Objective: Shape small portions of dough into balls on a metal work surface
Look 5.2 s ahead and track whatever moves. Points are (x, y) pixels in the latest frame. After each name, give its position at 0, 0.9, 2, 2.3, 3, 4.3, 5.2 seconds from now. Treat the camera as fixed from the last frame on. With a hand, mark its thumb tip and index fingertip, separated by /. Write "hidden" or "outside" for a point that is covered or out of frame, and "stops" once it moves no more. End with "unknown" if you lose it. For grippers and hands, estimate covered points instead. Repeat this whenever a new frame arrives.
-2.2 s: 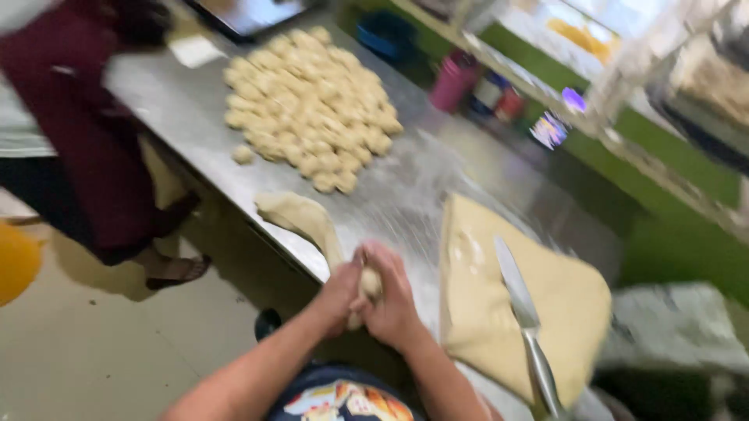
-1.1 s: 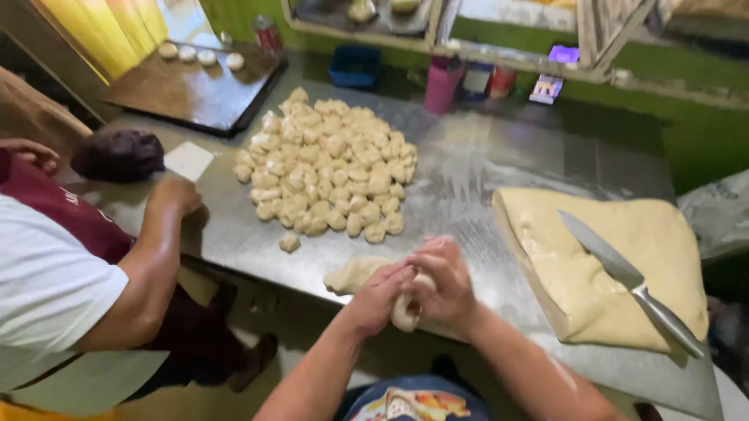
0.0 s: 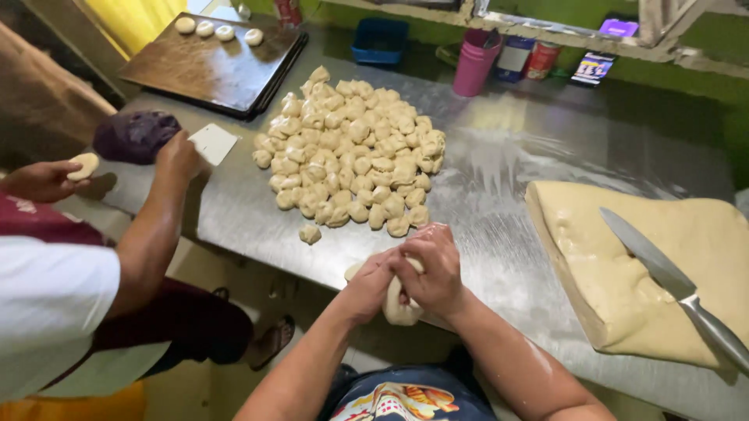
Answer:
long dough strip: (398, 295) (440, 280) (397, 290) (418, 280) (405, 273) (422, 281) (400, 281)
small dough ball: hidden hidden hidden (444, 184) (454, 111) stops
left hand: (398, 248)/(418, 263) (446, 246)/(453, 240) (406, 249)/(415, 256) (486, 299)/(490, 297) (417, 235)/(436, 252) (495, 283)/(490, 290) (411, 260)/(417, 268)
right hand: (390, 262)/(400, 248) (450, 237)/(450, 231) (394, 248)/(404, 247) (432, 193)/(449, 177) (413, 252)/(414, 237) (467, 236)/(481, 229) (402, 228)/(415, 229)

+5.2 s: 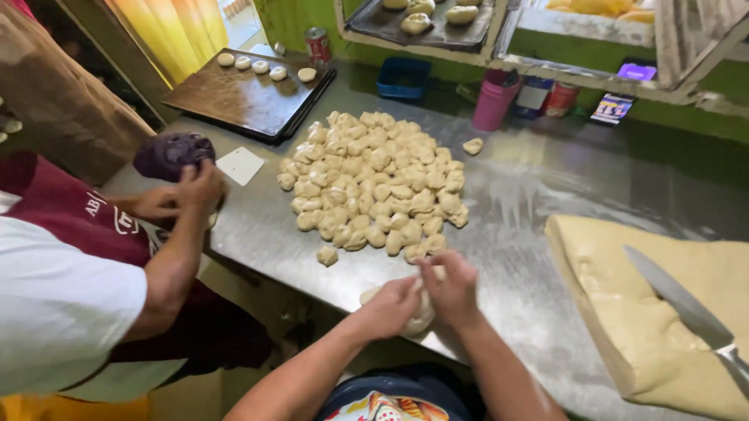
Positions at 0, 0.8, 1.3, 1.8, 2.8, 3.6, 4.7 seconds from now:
long dough strip: (412, 313) (406, 303) (405, 311) (383, 294) (452, 306) (475, 328) (482, 300)
left hand: (425, 292)/(430, 301) (435, 278)/(442, 268) (455, 273)/(453, 250) (380, 252)/(403, 267) (447, 262)/(459, 258) (455, 328)/(471, 293) (497, 288)/(490, 254)
right hand: (417, 259)/(430, 261) (445, 284)/(446, 271) (457, 239)/(468, 231) (375, 273)/(380, 250) (450, 259)/(451, 255) (486, 350)/(497, 331) (490, 287)/(491, 265)

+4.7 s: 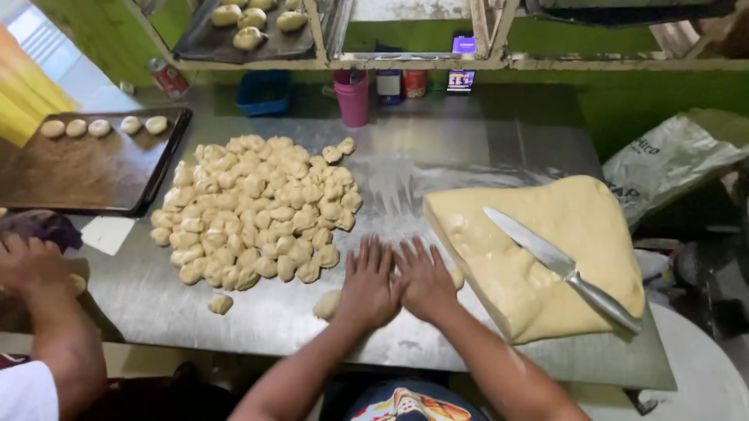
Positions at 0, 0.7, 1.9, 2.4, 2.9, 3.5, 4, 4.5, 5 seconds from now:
long dough strip: (392, 292) (384, 331) (338, 337) (288, 340) (333, 322) (346, 330) (307, 331) (295, 359) (324, 323)
left hand: (399, 278)/(387, 247) (376, 383)/(374, 336) (348, 323)/(354, 312) (275, 288)/(297, 274) (339, 292)/(349, 289) (311, 283)/(345, 277) (300, 316)/(316, 292) (298, 304)/(319, 299) (287, 291)/(303, 262)
right hand: (397, 277)/(395, 255) (447, 345)/(451, 322) (315, 293)/(322, 288) (273, 304)/(286, 304) (323, 282)/(337, 282) (311, 309)/(325, 303) (313, 281)/(315, 261) (283, 319)/(291, 307) (314, 294)/(315, 282)

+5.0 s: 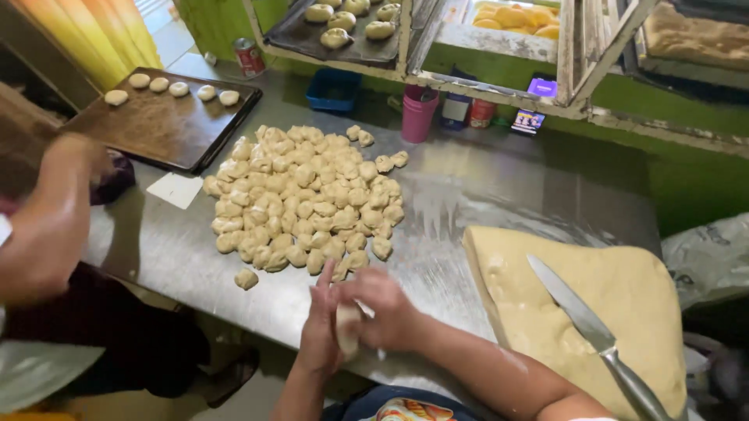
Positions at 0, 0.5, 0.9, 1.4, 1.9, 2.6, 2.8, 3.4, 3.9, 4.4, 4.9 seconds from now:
steel kitchen knife: (603, 341) (603, 341) (603, 341) (603, 341) (603, 341) (603, 341) (603, 341) (603, 341) (591, 346) (545, 346) (501, 267)
long dough strip: (348, 327) (351, 326) (285, 399) (319, 386) (372, 363) outside outside outside hidden hidden hidden
small dough ball: hidden (363, 280) (291, 298) stops
left hand: (320, 286)/(338, 261) (351, 339)/(362, 338) (283, 314)/(312, 309) (321, 382)/(330, 392) (344, 321)/(372, 314) (316, 404)/(324, 400) (249, 375)/(285, 354) outside (354, 281)/(328, 261) (492, 309)/(491, 266) (485, 291)/(476, 271)
right hand: (347, 296)/(351, 285) (342, 286)/(358, 282) (259, 353)/(279, 352) (323, 312)/(341, 307) (357, 330)/(368, 332) (308, 328)/(321, 306) outside (289, 357)/(311, 302) (587, 374)/(599, 339) (544, 363)/(552, 313) (504, 296)/(498, 250)

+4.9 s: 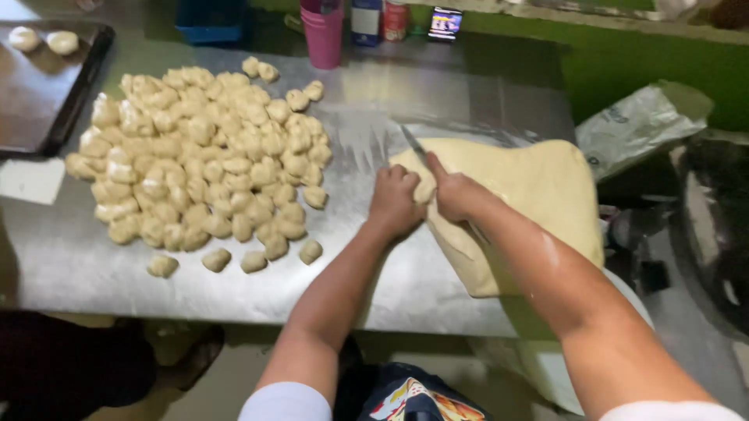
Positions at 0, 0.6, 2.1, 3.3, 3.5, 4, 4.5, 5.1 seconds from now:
steel kitchen knife: (438, 178) (582, 273) (558, 224) stops
long dough strip: (451, 240) (382, 274) (347, 254) (276, 320) (277, 309) (310, 282) (288, 295) (275, 296)
left hand: (426, 205)/(415, 188) (346, 288)/(312, 280) (322, 252)/(313, 240) (278, 274)/(296, 279) (362, 323)/(357, 317) (290, 239)/(313, 233) (271, 239)/(290, 221) (326, 286)/(331, 291)
right hand: (445, 206)/(432, 162) (589, 316)/(580, 266) (371, 201)/(382, 175) (264, 265)/(281, 262) (301, 170)/(317, 145) (281, 255)/(285, 232) (253, 236)/(265, 218) (305, 203)/(327, 191)

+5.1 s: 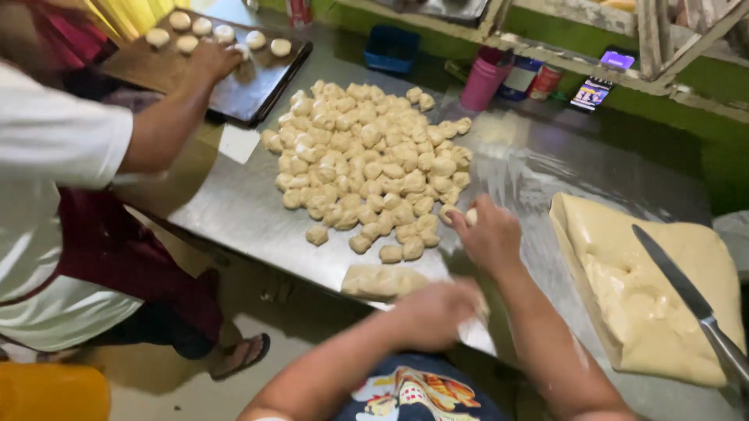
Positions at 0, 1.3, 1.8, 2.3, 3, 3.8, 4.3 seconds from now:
long dough strip: (415, 288) (410, 288) (424, 288) (393, 283) (397, 262) (457, 219) (427, 274)
left hand: (469, 292)/(466, 299) (479, 327)/(482, 315) (475, 277)/(469, 293) (441, 281)/(440, 273) (438, 239)/(451, 239) (467, 248)/(475, 247) (429, 253)/(436, 265)
right hand: (448, 216)/(468, 212) (446, 191)/(473, 169) (443, 192)/(467, 182) (436, 209)/(453, 210) (437, 204)/(448, 206) (463, 187)/(473, 185) (435, 220)/(447, 220)

